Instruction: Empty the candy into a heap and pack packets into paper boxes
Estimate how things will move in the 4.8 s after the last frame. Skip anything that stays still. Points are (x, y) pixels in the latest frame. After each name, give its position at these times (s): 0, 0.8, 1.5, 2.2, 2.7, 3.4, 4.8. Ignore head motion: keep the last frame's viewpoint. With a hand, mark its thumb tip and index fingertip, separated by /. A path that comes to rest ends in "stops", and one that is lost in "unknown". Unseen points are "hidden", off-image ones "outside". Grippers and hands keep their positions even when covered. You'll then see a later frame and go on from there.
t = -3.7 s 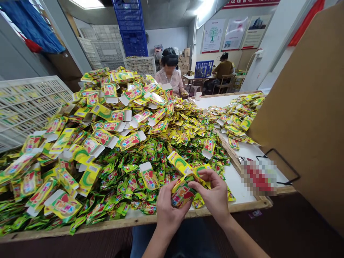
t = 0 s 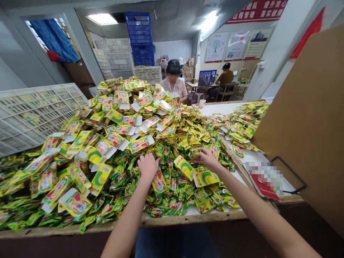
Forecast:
bunch of small candy packets: hidden (191, 148) (186, 166) (186, 165) (200, 156) (193, 187) (185, 193)
left hand: (157, 158)/(152, 156) (162, 154)/(157, 154) (173, 159)/(176, 157) (188, 175)/(180, 168) (183, 196)/(179, 185) (194, 199)/(188, 182) (185, 190)/(181, 193)
right hand: (195, 153)/(196, 153) (191, 149)/(193, 148) (192, 166)/(187, 166) (187, 162)/(186, 163) (196, 153)/(198, 157) (195, 187)/(190, 185) (188, 194)/(184, 194)

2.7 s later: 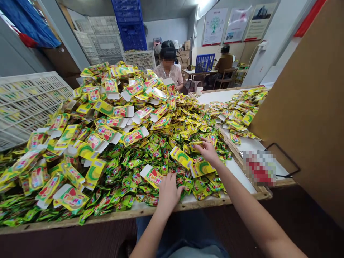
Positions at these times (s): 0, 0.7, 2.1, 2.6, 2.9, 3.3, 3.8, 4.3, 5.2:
yellow paper candy box: (153, 177) (153, 177) (153, 177) (157, 170) (166, 176) (174, 183) (177, 185) (176, 184) (196, 170)
bunch of small candy packets: (197, 145) (190, 177) (182, 183) (196, 182) (202, 171) (190, 175) (186, 172) hidden hidden
left hand: (180, 186)/(176, 175) (190, 189)/(184, 172) (181, 181)/(178, 183) (163, 172)/(146, 168) (171, 178)/(156, 166) (175, 186)/(170, 174) (179, 189)/(176, 177) (181, 188)/(172, 174) (179, 192)/(175, 180)
right hand: (193, 143)/(195, 147) (191, 177)/(187, 176) (184, 185)/(180, 184) (190, 185)/(190, 180) (195, 176)/(196, 169) (183, 178)/(183, 176) (182, 182)/(180, 177) (184, 175)/(182, 175) (197, 164)/(197, 164)

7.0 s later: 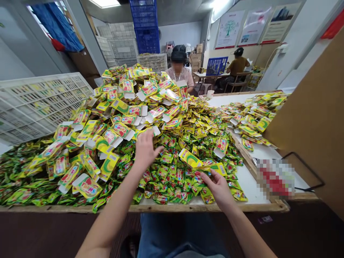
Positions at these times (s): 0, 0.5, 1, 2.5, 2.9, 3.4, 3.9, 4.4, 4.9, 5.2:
yellow paper candy box: (146, 133) (183, 164) (185, 174) (187, 170) (188, 181) hidden hidden hidden hidden hidden
bunch of small candy packets: (203, 172) (215, 164) (207, 169) hidden hidden hidden hidden hidden hidden hidden
bunch of small candy packets: hidden hidden hidden hidden hidden hidden (195, 149) (189, 178) (213, 174) (211, 173)
left hand: (164, 147)/(155, 132) (183, 171)/(174, 158) (189, 180)/(181, 168) (187, 173)/(182, 162) (187, 181)/(183, 183) (147, 165)/(143, 158) (144, 161)/(143, 160) (184, 173)/(183, 175) (192, 163)/(189, 170) (193, 166)/(192, 165)
right hand: (200, 173)/(199, 170) (211, 168)/(212, 162) (204, 171)/(206, 166) (194, 170)/(192, 169) (195, 184)/(198, 169) (244, 133)/(249, 128) (193, 152)/(193, 150) (192, 169)/(186, 178) (214, 173)/(210, 172) (210, 174)/(205, 172)

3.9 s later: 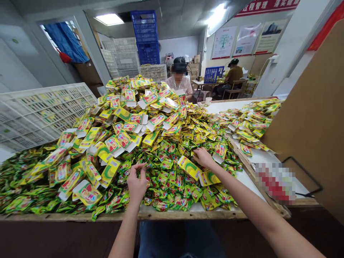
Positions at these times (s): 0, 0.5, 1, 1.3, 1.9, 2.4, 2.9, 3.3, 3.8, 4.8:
yellow paper candy box: (189, 168) (189, 168) (192, 165) (192, 166) (195, 178) (194, 187) (193, 181) (190, 178) (205, 186) hidden
bunch of small candy packets: (194, 155) (189, 183) (212, 179) (210, 179) (216, 172) (206, 177) hidden hidden hidden hidden
left hand: (144, 167)/(144, 166) (183, 178)/(182, 181) (191, 169)/(189, 176) (193, 172)/(192, 170) (196, 185)/(184, 174) (199, 191)/(187, 179) (191, 188)/(187, 178) (191, 185)/(184, 178) (188, 196)/(183, 188) (148, 160)/(144, 157)
right hand: (193, 157)/(193, 156) (191, 174)/(185, 184) (213, 178)/(209, 178) (209, 179)/(204, 178) (214, 174)/(214, 169) (200, 176)/(206, 171) (190, 190)/(191, 192) (196, 184)/(190, 188) (210, 182)/(212, 178) (202, 145)/(202, 148)

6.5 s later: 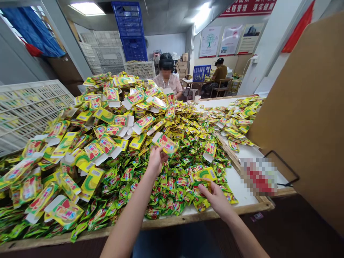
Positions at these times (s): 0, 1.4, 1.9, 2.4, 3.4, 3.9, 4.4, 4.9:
yellow paper candy box: (166, 144) (179, 187) (182, 187) (183, 183) (194, 200) hidden hidden hidden
bunch of small candy packets: (202, 186) (183, 170) hidden hidden hidden hidden hidden hidden
bunch of small candy packets: hidden hidden hidden hidden hidden hidden (178, 154) (194, 172)
left hand: (163, 147)/(162, 146) (189, 193)/(180, 180) (191, 191)/(181, 175) (183, 189)/(173, 173) (182, 200)/(177, 187) (183, 207)/(183, 196) (135, 177)/(127, 170) (137, 180)/(134, 172)
right hand: (197, 184)/(197, 180) (182, 173)/(185, 168) (186, 178)/(181, 180) (185, 183)/(186, 178) (197, 193)/(194, 186) (179, 148)/(180, 147) (177, 152)/(179, 153) (192, 170)/(193, 168)

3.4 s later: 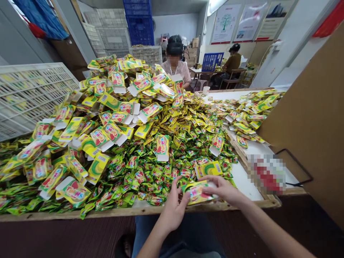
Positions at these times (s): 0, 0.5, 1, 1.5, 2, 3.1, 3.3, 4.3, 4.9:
yellow paper candy box: (162, 147) (162, 147) (162, 147) (162, 147) (162, 147) (191, 171) (193, 175) (189, 181) (188, 177)
bunch of small candy packets: hidden hidden (184, 145) (201, 164) (188, 175) (207, 164) (207, 168) (195, 165) hidden
left hand: (187, 190)/(181, 178) (187, 197)/(187, 187) (139, 165)/(132, 158) (142, 168)/(139, 160) (183, 191)/(193, 181) (191, 177)/(189, 160) (191, 180)/(188, 164) (195, 182)/(185, 167) (186, 181)/(176, 168)
right hand: (202, 186)/(199, 179) (185, 140)/(187, 138) (183, 144)/(185, 145) (199, 162)/(199, 161) (191, 175)/(186, 176) (204, 168)/(202, 163) (202, 173)/(199, 170) (194, 167)/(200, 161) (190, 176)/(191, 171)

